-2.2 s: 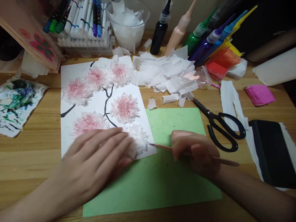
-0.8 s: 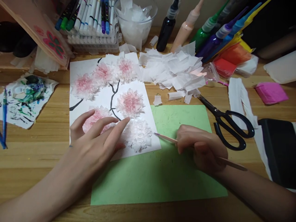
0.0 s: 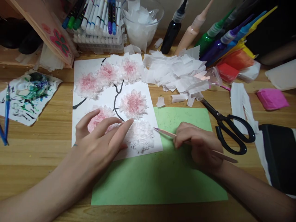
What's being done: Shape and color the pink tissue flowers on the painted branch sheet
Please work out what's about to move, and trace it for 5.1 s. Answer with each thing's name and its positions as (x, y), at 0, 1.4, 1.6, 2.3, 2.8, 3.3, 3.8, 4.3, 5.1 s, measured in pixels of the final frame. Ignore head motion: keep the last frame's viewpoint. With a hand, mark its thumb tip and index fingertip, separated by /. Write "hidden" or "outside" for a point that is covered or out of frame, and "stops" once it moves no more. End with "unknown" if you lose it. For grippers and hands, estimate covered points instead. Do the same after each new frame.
white sheet with tissue flowers and painted branch: (115, 107) (115, 107) (115, 107) (109, 111) (95, 119) (81, 111) (72, 106) (60, 114) hidden
wooden sculpting stick: (195, 145) (174, 115) (172, 114) (173, 126) (193, 132) (182, 119) (177, 134) (205, 38) (201, 141)
left hand: (120, 139)/(133, 125) (113, 132)/(126, 119) (113, 133)/(127, 120) (56, 141)/(69, 132) (9, 178)/(55, 142) outside/(4, 122) outside unknown
right hand: (192, 140)/(177, 151) (168, 101)/(162, 124) (166, 99)/(162, 123) (165, 135)/(158, 129) (193, 131)/(177, 126) (183, 130)/(169, 127) (168, 127)/(168, 132) (168, 86)/(172, 87) (168, 128)/(178, 131)

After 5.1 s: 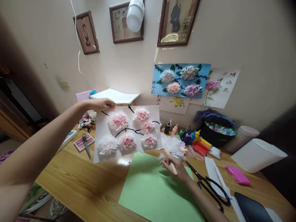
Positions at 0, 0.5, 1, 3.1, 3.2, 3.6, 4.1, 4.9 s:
white sheet with tissue flowers and painted branch: (129, 133) (128, 150) (139, 154) (132, 151) stops
wooden sculpting stick: (171, 163) (174, 157) hidden (170, 160) stops
green-handled makeup brush: (86, 146) (86, 146) (86, 146) (91, 141) (92, 142) (93, 140) (106, 134) (131, 143)
pink blush palette with clear lid: (84, 142) (84, 142) (84, 142) (89, 151) (89, 151) (88, 151) (88, 148) (89, 143)
left hand: (115, 110)/(111, 112) (117, 128)/(114, 130) (122, 133)/(121, 133) (76, 140)/(82, 142) stops
right hand: (163, 160)/(168, 164) (172, 161)/(170, 160) unknown

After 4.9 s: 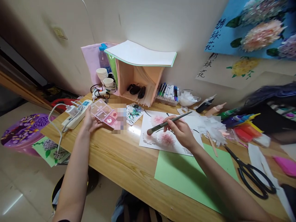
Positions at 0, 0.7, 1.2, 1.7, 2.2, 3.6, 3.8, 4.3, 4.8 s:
green-handled makeup brush: (168, 123) (169, 121) (175, 123) (166, 121) (171, 119) (169, 127) (168, 124) (170, 122) (170, 120)
pink blush palette with clear lid: (107, 115) (107, 118) (129, 110) (135, 118) (137, 119) (128, 112) stops
left hand: (91, 107)/(106, 112) (98, 122)/(104, 118) (119, 113)/(125, 108) (129, 121)/(133, 115) (130, 122)/(133, 117) (121, 117)/(126, 107) stops
right hand: (166, 122)/(163, 126) (165, 120)/(163, 125) (172, 123)/(168, 125) (164, 123)/(158, 119) (171, 119)/(164, 118) (167, 128)/(162, 128) (167, 124)/(162, 124) (168, 120)/(165, 123) (167, 119)/(166, 122)

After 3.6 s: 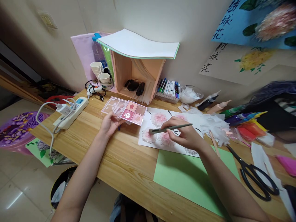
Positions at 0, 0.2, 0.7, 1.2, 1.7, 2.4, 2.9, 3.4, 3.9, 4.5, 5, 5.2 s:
green-handled makeup brush: (170, 128) (169, 125) (171, 123) (172, 121) (164, 131) (169, 128) (168, 129) (170, 126) (170, 127) (172, 126) (171, 120) (170, 123)
pink blush palette with clear lid: (125, 111) (125, 111) (125, 111) (126, 111) (126, 111) (126, 111) (126, 112) (126, 112) (126, 111) (128, 113) (134, 118) (135, 119)
left hand: (118, 116)/(123, 105) (118, 117)/(123, 106) (118, 117)/(124, 106) (119, 117)/(124, 107) (119, 117)/(123, 106) (119, 117)/(123, 107) (119, 117)/(123, 106) (119, 117)/(123, 107) (119, 117)/(123, 107) (120, 118)/(125, 107) (127, 121)/(131, 113) (128, 122)/(133, 113)
right hand: (168, 130)/(163, 129) (167, 125)/(162, 125) (169, 121)/(165, 124) (167, 119)/(166, 122) (159, 133)/(156, 133) (163, 130)/(159, 129) (166, 130)/(162, 129) (165, 128)/(161, 127) (167, 127)/(165, 127) (171, 126)/(167, 125) (168, 123)/(161, 118) (167, 126)/(161, 122)

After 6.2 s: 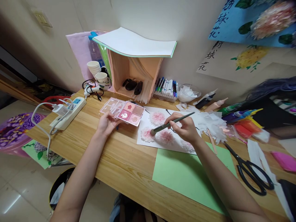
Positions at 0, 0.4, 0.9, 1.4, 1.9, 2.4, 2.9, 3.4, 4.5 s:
green-handled makeup brush: (172, 123) (174, 125) (168, 124) (172, 121) (170, 121) (174, 116) (180, 114) (189, 102) (174, 110)
pink blush palette with clear lid: (123, 112) (123, 112) (123, 112) (123, 111) (123, 112) (122, 111) (121, 110) (135, 109) (142, 108)
left hand: (114, 116)/(120, 106) (115, 116)/(120, 106) (115, 116)/(120, 107) (115, 116)/(120, 107) (115, 117)/(120, 106) (114, 116)/(119, 106) (114, 117)/(117, 107) (129, 115)/(132, 106) (137, 114)/(135, 112)
right hand: (170, 121)/(166, 124) (169, 124)/(166, 127) (167, 123)/(164, 125) (168, 122)/(164, 123) (167, 122)/(162, 123) (175, 117)/(169, 115) (181, 112)/(174, 114) (192, 101)/(183, 99) (174, 109)/(167, 113)

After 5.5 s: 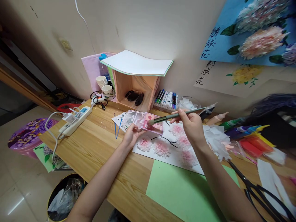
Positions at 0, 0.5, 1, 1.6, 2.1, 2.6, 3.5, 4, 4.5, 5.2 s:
green-handled makeup brush: (175, 115) (174, 117) (179, 114) (182, 115) (180, 117) (178, 118) (178, 119) (207, 114) (207, 125) (219, 111)
pink blush palette with clear lid: (144, 121) (145, 122) (145, 118) (150, 112) (149, 111) (129, 113) (133, 118) (136, 120) (161, 112) (176, 108)
left hand: (139, 127)/(139, 123) (138, 127)/(139, 123) (139, 123)/(138, 120) (146, 118)/(144, 118) (145, 117)/(143, 117) (127, 121)/(127, 115) (130, 126)/(132, 117) (133, 127)/(135, 118) (155, 119)/(155, 115) (173, 114)/(175, 111)
right hand: (177, 108)/(171, 114) (176, 109)/(171, 116) (178, 112)/(172, 114) (179, 114)/(174, 116) (178, 116)/(173, 118) (175, 118)/(171, 121) (181, 117)/(172, 118) (212, 110)/(201, 112) (208, 122)/(200, 124) (221, 109)/(212, 111)

